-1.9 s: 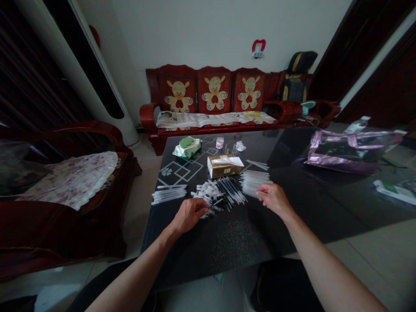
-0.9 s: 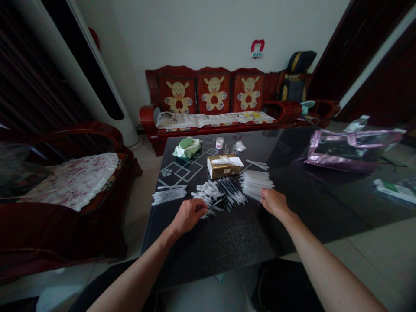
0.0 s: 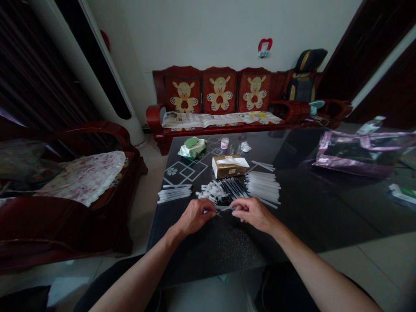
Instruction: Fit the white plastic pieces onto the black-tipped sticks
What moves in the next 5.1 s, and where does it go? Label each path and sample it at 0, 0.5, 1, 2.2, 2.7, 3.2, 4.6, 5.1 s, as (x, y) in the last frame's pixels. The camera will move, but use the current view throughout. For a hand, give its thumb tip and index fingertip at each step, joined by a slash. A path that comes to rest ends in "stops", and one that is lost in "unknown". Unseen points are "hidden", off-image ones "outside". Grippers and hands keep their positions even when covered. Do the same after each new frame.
translucent white pen barrel: (224, 208) (257, 184) (259, 184) (228, 200) (224, 202) (211, 198) (207, 197) (219, 205)
thin black-tipped pen refill: (219, 213) (220, 196) (221, 195) hidden hidden hidden hidden hidden
left hand: (215, 214)/(217, 215) (209, 199)/(210, 205) (208, 199)/(209, 205) (218, 212)/(219, 209) (221, 215)/(223, 211) (213, 204)/(214, 202) (212, 201)/(209, 199) (218, 213)/(219, 210)
right hand: (233, 212)/(230, 209) (263, 183)/(264, 187) (269, 182)/(270, 185) (239, 190)/(233, 192) (236, 196)/(229, 189) (251, 193)/(247, 194) (240, 205)/(240, 206) (240, 197)/(239, 196)

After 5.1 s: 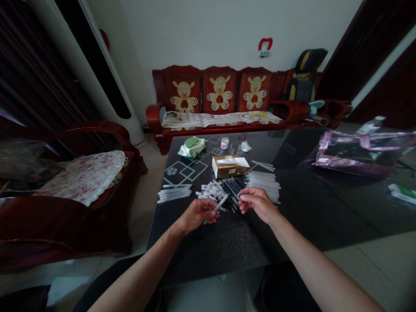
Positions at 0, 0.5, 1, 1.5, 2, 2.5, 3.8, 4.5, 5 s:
left hand: (218, 213)/(219, 210) (221, 216)/(223, 213) (221, 216)/(222, 213) (221, 216)/(222, 213) (221, 217)/(222, 213) (221, 217)/(223, 214) stops
right hand: (241, 197)/(239, 196) (236, 198)/(233, 195) (234, 199)/(231, 196) (233, 199)/(230, 197) (234, 198)/(232, 198) (234, 200)/(232, 201) (235, 197)/(236, 207) (234, 198)/(236, 206) (234, 198)/(232, 203)

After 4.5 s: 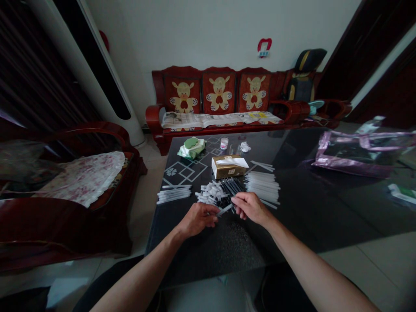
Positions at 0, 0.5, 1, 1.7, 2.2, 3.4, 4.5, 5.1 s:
translucent white pen barrel: (224, 210) (224, 209) (224, 210) (231, 195) (226, 202) (223, 206) (208, 217) (208, 217)
translucent pen cap: hidden hidden hidden hidden (206, 204) (211, 208) (199, 213) (201, 215)
left hand: (218, 220)/(223, 217) (218, 219)/(223, 217) (218, 220)/(222, 218) (205, 216)/(207, 215) (205, 208)/(205, 207) (212, 210)/(210, 208) (202, 192)/(202, 209) (206, 196)/(207, 209)
right hand: (233, 199)/(235, 207) (233, 199)/(231, 204) (231, 200)/(232, 207) (242, 193)/(241, 193) (241, 196)/(239, 197) (235, 200)/(233, 202) (216, 217)/(214, 223) (216, 218)/(216, 226)

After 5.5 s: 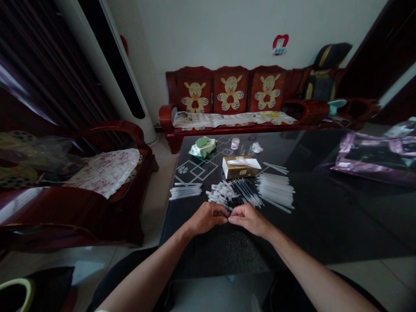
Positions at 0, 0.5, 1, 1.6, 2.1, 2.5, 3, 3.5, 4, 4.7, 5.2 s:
translucent white pen barrel: (228, 215) (189, 199) (191, 198) (187, 200) stops
translucent white pen barrel: hidden hidden (275, 203) (275, 204) (265, 204) (232, 219) hidden hidden hidden (253, 190) (261, 188)
left hand: (227, 221)/(229, 219) (185, 198)/(185, 198) (185, 200)/(188, 197) (198, 194)/(199, 192) (211, 196)/(214, 196) (225, 217)/(227, 220) (216, 201)/(216, 204) (217, 199)/(217, 204) (219, 201)/(219, 205) (217, 198)/(217, 201) (214, 198)/(215, 199)
right hand: (230, 219)/(233, 224) (254, 193)/(254, 201) (283, 201)/(281, 203) (286, 209)/(282, 209) (272, 210)/(270, 210) (240, 220)/(237, 219) (263, 185)/(261, 190) (252, 202)/(250, 204) (248, 202)/(247, 204) (260, 191)/(258, 196) (269, 187)/(267, 192)

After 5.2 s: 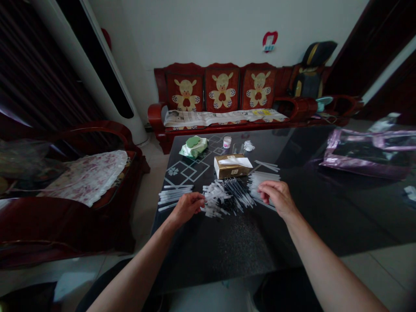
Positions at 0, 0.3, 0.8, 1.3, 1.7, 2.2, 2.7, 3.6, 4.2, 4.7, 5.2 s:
translucent white pen barrel: (252, 188) (251, 189) (224, 206) (205, 189) (206, 192) (222, 205) stops
small white pen end piece: hidden hidden hidden hidden (216, 217) (234, 195) (232, 198) (233, 199) (232, 200) (232, 201) hidden
left hand: (205, 201)/(206, 202) (206, 202)/(207, 203) (215, 210)/(216, 211) (207, 196)/(205, 196) (207, 198)/(207, 198) (216, 212)/(218, 211) stops
right hand: (260, 187)/(259, 192) (258, 187)/(257, 194) (237, 201)/(232, 204) (221, 218)/(222, 219) (218, 216)/(219, 219) (237, 196)/(233, 194) (235, 198)/(232, 196) (233, 197)/(233, 202) (232, 197)/(235, 205) (232, 197)/(235, 205) (233, 193)/(236, 205)

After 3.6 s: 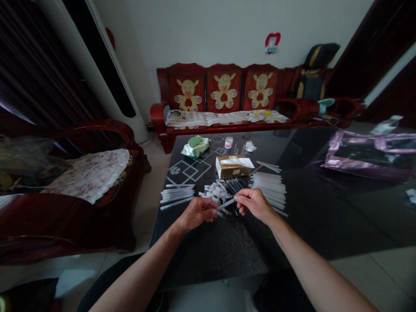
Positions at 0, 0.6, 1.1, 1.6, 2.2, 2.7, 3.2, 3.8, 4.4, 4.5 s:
translucent white pen barrel: (226, 205) (225, 205) (225, 206) (226, 206) (223, 208) (232, 194) (228, 200) (224, 206) (209, 216) (209, 216)
translucent pen cap: hidden hidden hidden hidden hidden (209, 207) (211, 203) (214, 205) (201, 217) (202, 216)
left hand: (219, 211)/(220, 210) (219, 212)/(220, 211) (219, 212)/(220, 211) (219, 212)/(221, 211) (215, 206)/(218, 204) (210, 210)/(212, 209) (211, 206)/(210, 205) (214, 201)/(212, 205) (200, 188)/(211, 205) (201, 188)/(211, 204)
right hand: (235, 197)/(234, 201) (234, 197)/(236, 205) (234, 196)/(236, 205) (235, 193)/(237, 205) (231, 202)/(228, 205) (243, 192)/(241, 191) (241, 196)/(238, 196) (233, 206)/(230, 208) (217, 218)/(216, 223) (217, 217)/(215, 222)

